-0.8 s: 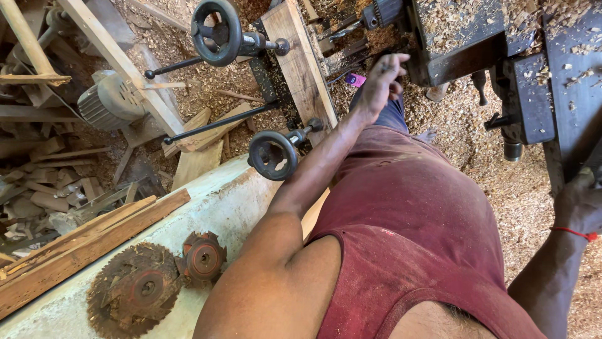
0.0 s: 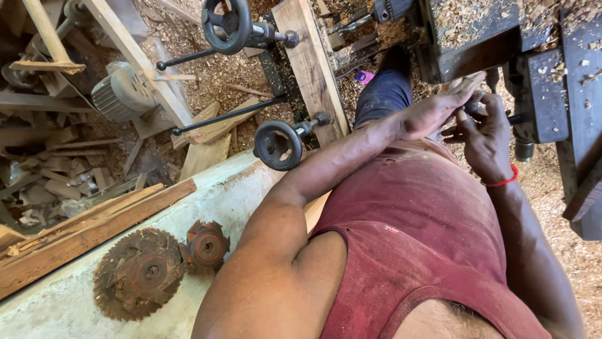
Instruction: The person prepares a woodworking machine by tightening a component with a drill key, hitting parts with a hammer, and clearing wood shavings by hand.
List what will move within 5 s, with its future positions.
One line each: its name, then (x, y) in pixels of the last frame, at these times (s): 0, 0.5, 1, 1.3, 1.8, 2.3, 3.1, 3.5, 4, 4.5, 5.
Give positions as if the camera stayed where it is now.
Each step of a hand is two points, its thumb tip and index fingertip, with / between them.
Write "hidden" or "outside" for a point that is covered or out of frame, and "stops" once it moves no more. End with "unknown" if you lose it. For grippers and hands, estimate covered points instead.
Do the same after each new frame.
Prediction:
metal chuck key: (475, 109) (529, 155) (532, 155) (533, 147) (537, 148) (486, 92) (419, 56) (377, 12) (379, 6) outside (384, 4)
dark metal drill chuck: (389, 8) outside outside (398, 4) (399, 5) (399, 2) stops
left hand: (469, 92)/(481, 74) (394, 14)/outside (406, 28)/(388, 10) (390, 26)/outside (401, 34)/outside (397, 13)/outside (413, 46)/(425, 34) (370, 16)/(379, 5) (370, 8)/(380, 8) (371, 4)/(380, 4) (377, 12)/(384, 7)
right hand: (458, 113)/(469, 98) (514, 156)/(527, 146) (517, 157)/(528, 148) (521, 148)/(532, 139) (523, 146)/(534, 140) (473, 101)/(482, 85) (421, 77)/(432, 29) (481, 110)/(501, 78) (504, 128)/(518, 105) (516, 129)/(525, 107) (524, 128)/(530, 110)

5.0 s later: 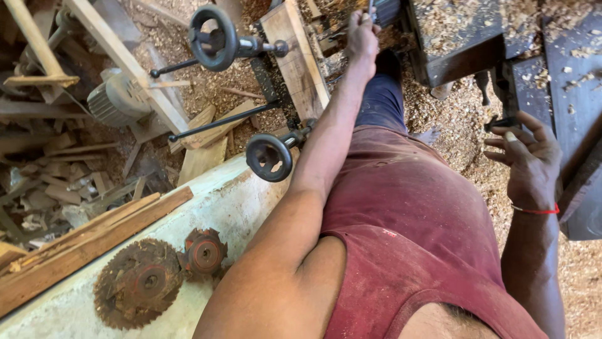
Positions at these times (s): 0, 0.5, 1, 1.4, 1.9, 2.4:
metal chuck key: (372, 11) (371, 14) (374, 17) (372, 15) (377, 7) (379, 2)
left hand: (365, 19)/(372, 14) (376, 23)/(356, 30) (377, 24)/(357, 33) (377, 22)/(358, 29) (376, 20)/(371, 12) (373, 17)/outside
right hand: (508, 136)/(514, 117) (509, 142)/(516, 124) (508, 144)/(514, 128) (507, 144)/(512, 128) (541, 157)/(547, 147) (569, 185)/outside

